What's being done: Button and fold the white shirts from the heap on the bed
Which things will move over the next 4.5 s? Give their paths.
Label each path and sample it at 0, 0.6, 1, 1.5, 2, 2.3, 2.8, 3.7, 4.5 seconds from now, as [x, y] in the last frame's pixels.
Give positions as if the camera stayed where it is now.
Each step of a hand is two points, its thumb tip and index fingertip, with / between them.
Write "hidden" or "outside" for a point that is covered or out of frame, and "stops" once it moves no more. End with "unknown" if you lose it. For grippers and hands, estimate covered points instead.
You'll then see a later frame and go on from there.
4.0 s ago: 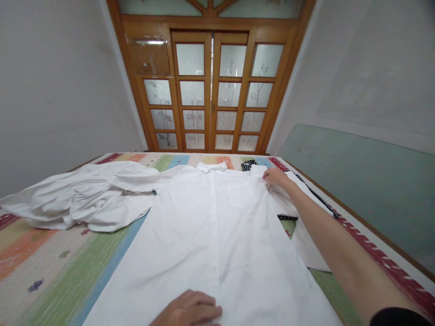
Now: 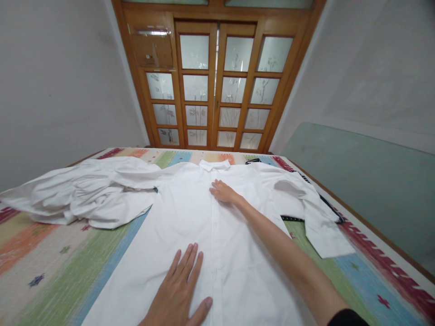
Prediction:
white button-up shirt: [214, 231] [215, 231] [213, 228] [213, 226] [213, 221] [213, 221] [213, 220] [213, 218] [214, 223]
left hand: [207, 297]/[206, 255] [183, 249]/[190, 227] [181, 215]/[182, 202] [190, 186]/[189, 183] [199, 173]/[197, 169] [196, 169]/[192, 165] [199, 166]/[199, 166] [198, 161]/[194, 162] [210, 176]/[210, 172]

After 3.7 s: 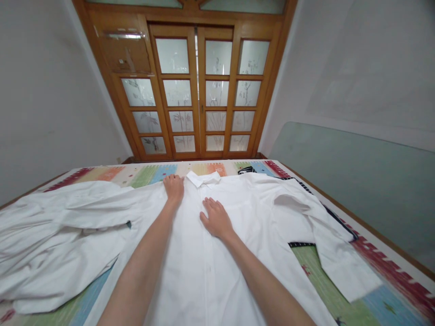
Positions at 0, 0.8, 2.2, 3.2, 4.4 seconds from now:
left hand: [183, 178]/[179, 179] [199, 195]/[199, 189] [199, 190]/[204, 186] [201, 184]/[202, 183] [203, 183]/[204, 185]
right hand: [202, 213]/[202, 202] [210, 213]/[203, 202] [202, 187]/[205, 187] [206, 184]/[203, 185] [208, 183]/[201, 185]

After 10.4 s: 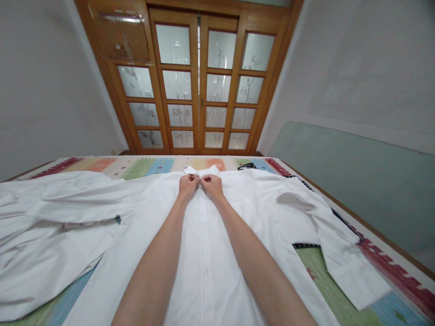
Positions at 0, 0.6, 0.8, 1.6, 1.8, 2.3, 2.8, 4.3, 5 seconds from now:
left hand: [199, 179]/[199, 180] [200, 179]/[201, 179] [200, 178]/[200, 179] [200, 179]/[201, 181] [200, 178]/[201, 180] [195, 179]/[195, 177] [192, 180]/[195, 179] [192, 182]/[192, 171] [190, 184]/[195, 184]

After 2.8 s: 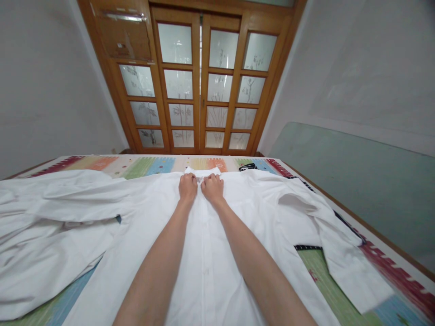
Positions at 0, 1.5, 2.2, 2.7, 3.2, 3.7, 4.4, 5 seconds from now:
left hand: [193, 180]/[196, 179] [193, 182]/[193, 171] [191, 184]/[196, 184] [196, 192]/[197, 187] [198, 194]/[196, 191] [200, 200]/[199, 190] [202, 199]/[205, 197] [201, 198]/[204, 198]
right hand: [204, 182]/[204, 182] [208, 182]/[205, 181] [209, 182]/[207, 180] [210, 187]/[208, 181] [207, 194]/[212, 185] [211, 196]/[207, 193] [207, 197]/[207, 199] [209, 197]/[205, 197]

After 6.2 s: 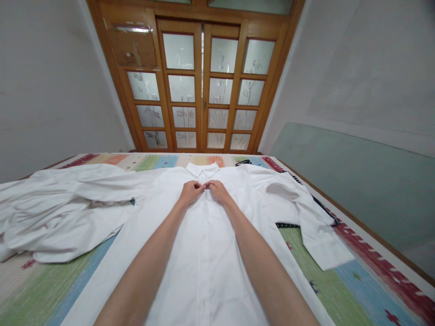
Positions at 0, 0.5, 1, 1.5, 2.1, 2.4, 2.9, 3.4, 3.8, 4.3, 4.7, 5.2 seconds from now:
left hand: [205, 186]/[203, 190] [202, 187]/[203, 190] [202, 187]/[202, 191] [201, 187]/[202, 190] [196, 187]/[201, 180] [197, 187]/[200, 188] [199, 187]/[201, 188] [199, 187]/[199, 183] [184, 186]/[180, 180] [175, 187]/[170, 180] [168, 187]/[163, 182] [169, 187]/[162, 182]
right hand: [210, 187]/[201, 187] [207, 188]/[202, 188] [204, 187]/[203, 189] [205, 187]/[204, 188] [206, 186]/[203, 185] [206, 187]/[202, 185] [206, 187]/[199, 180] [204, 182]/[198, 177] stops

